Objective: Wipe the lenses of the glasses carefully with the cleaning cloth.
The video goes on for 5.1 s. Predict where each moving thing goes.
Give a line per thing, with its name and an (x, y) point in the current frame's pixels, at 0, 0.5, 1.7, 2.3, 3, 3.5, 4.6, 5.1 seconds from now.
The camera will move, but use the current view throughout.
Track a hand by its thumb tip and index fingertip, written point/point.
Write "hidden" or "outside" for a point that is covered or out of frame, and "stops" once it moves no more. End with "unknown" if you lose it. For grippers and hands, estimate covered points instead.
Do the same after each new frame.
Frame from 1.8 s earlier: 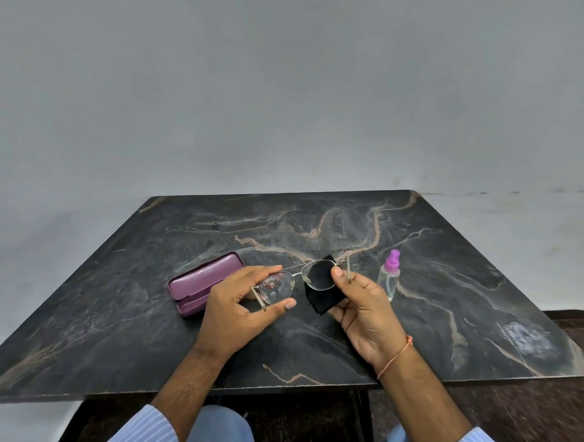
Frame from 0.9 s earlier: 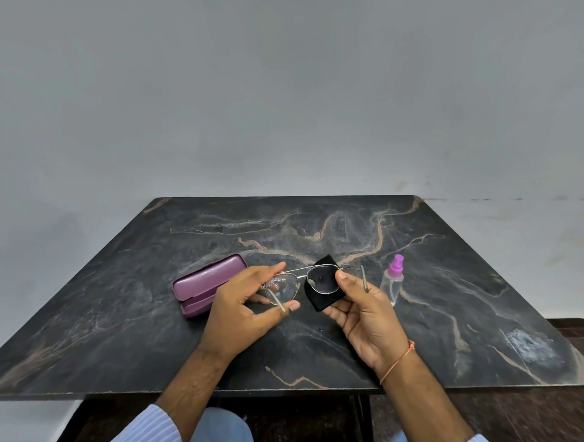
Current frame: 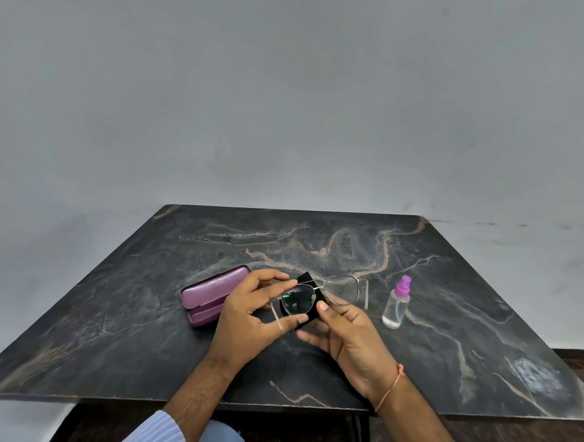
metal-framed glasses: (319, 291) (318, 290) (317, 285) (319, 286) (321, 285) (320, 283) (318, 287) (311, 281)
black cleaning cloth: (303, 298) (299, 294) (314, 305) (303, 309) (313, 298) (305, 302) (308, 293) (309, 304)
right hand: (316, 305)/(304, 301) (304, 305)/(302, 301) (313, 306)/(307, 300) (313, 304)/(298, 299) (313, 306)/(304, 291) (313, 302)/(299, 294) (309, 307)/(301, 291) (311, 306)/(302, 297)

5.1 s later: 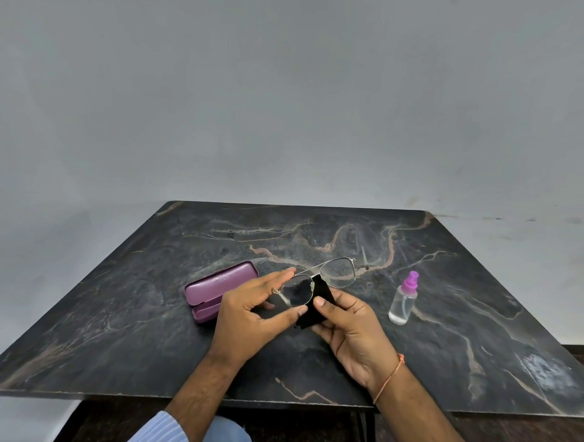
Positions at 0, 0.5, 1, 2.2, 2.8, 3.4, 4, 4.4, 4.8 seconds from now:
metal-framed glasses: (317, 277) (317, 285) (316, 285) (305, 287) (312, 297) stops
black cleaning cloth: (315, 301) (335, 284) (339, 285) (353, 292) (326, 305) (328, 303) (328, 304) (330, 304) (326, 308)
right hand: (316, 303)/(308, 294) (352, 282)/(334, 275) (345, 285)/(335, 274) (355, 285)/(357, 280) (327, 309)/(312, 296) (330, 304)/(318, 294) (332, 309)/(322, 302) (328, 312)/(320, 307) (328, 315)/(318, 307)

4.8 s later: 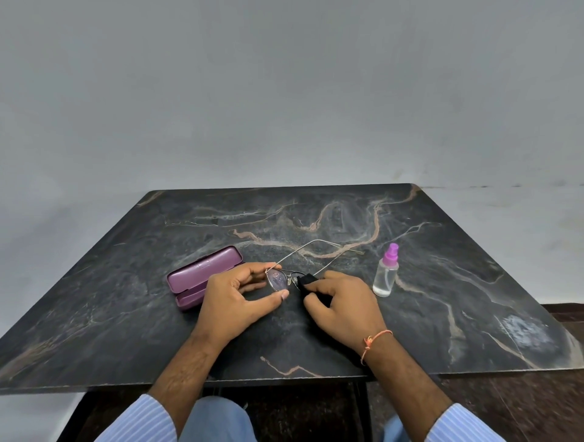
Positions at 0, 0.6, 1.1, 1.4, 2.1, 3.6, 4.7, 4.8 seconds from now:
black cleaning cloth: (309, 286) (307, 278) (314, 277) (310, 280) (290, 274) (289, 285) (291, 281) (287, 279)
right hand: (311, 292)/(302, 285) (308, 282)/(295, 272) (314, 283)/(306, 279) (313, 283)/(303, 278) (295, 289)/(285, 277) (301, 292)/(290, 291) (299, 289)/(288, 280) (297, 291)/(285, 279)

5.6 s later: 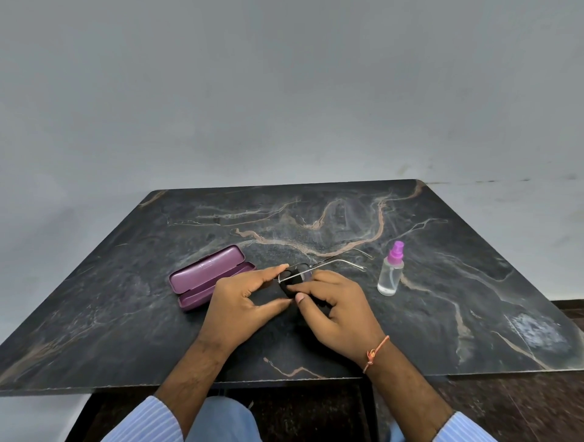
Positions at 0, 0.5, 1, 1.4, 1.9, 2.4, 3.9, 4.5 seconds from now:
metal-framed glasses: (296, 274) (292, 270) (292, 270) (294, 272) (294, 272) (294, 273) (300, 255) (302, 256)
black cleaning cloth: (293, 284) (301, 291) (315, 277) (309, 271) (309, 277) (307, 274) (294, 291) (286, 298)
left hand: (287, 300)/(282, 262) (288, 293)/(276, 255) (287, 290)/(274, 258) (288, 293)/(279, 262) (288, 295)/(278, 261) (291, 297)/(282, 261) (284, 288)/(275, 249) (284, 288)/(275, 250)
right hand: (301, 291)/(290, 284) (312, 280)/(300, 278) (320, 270)/(313, 268) (308, 273)/(301, 264) (314, 278)/(311, 290) (312, 274)/(304, 273) (296, 276)/(287, 281) (296, 278)/(281, 289)

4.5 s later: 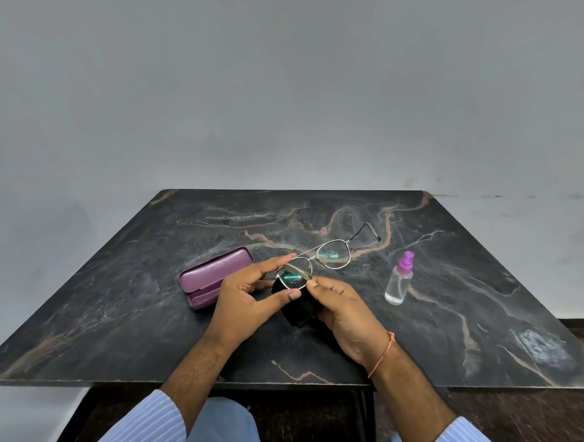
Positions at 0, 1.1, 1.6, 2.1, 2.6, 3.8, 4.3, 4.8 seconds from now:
metal-framed glasses: (314, 261) (316, 258) (314, 264) (317, 268) (316, 265) (315, 264) (313, 261) (304, 253)
black cleaning cloth: (297, 302) (302, 280) (340, 262) (342, 270) (338, 266) (338, 274) (339, 278) (348, 281)
right hand: (307, 283)/(293, 293) (303, 291)/(295, 270) (355, 263)/(343, 258) (349, 263)/(339, 259) (349, 263)/(336, 257) (347, 263)/(334, 259) (347, 262)/(335, 261) (353, 265)/(351, 266)

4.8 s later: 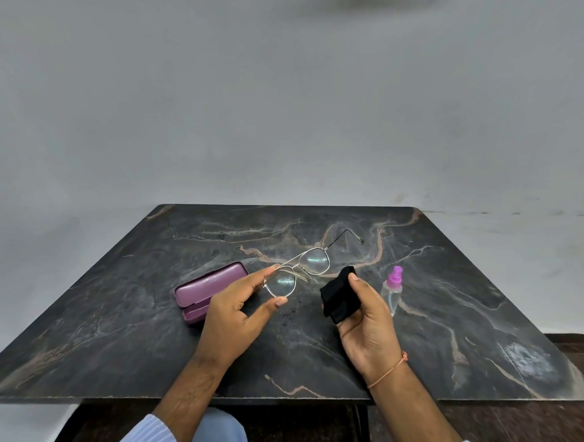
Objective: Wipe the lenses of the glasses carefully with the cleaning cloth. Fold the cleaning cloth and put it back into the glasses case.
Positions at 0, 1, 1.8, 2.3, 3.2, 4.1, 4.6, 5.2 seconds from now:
metal-framed glasses: (297, 268) (306, 281) (302, 286) (295, 283) (297, 280) (292, 283) (319, 306) (320, 331)
black cleaning cloth: (339, 295) (331, 344) (331, 344) (331, 344) (331, 344) (331, 344) (346, 348) (372, 342)
left hand: (282, 296)/(272, 266) (285, 308)/(283, 270) (289, 312)/(283, 271) (289, 310)/(279, 270) (285, 309)/(275, 271) (288, 310)/(277, 278) (304, 323)/(317, 300) (315, 340)/(326, 320)
right hand: (344, 279)/(342, 280) (357, 264)/(348, 251) (315, 282)/(310, 276) (322, 297)/(321, 276) (330, 272)/(329, 267) (328, 327)/(332, 309) (340, 356)/(344, 342) (368, 343)/(374, 340)

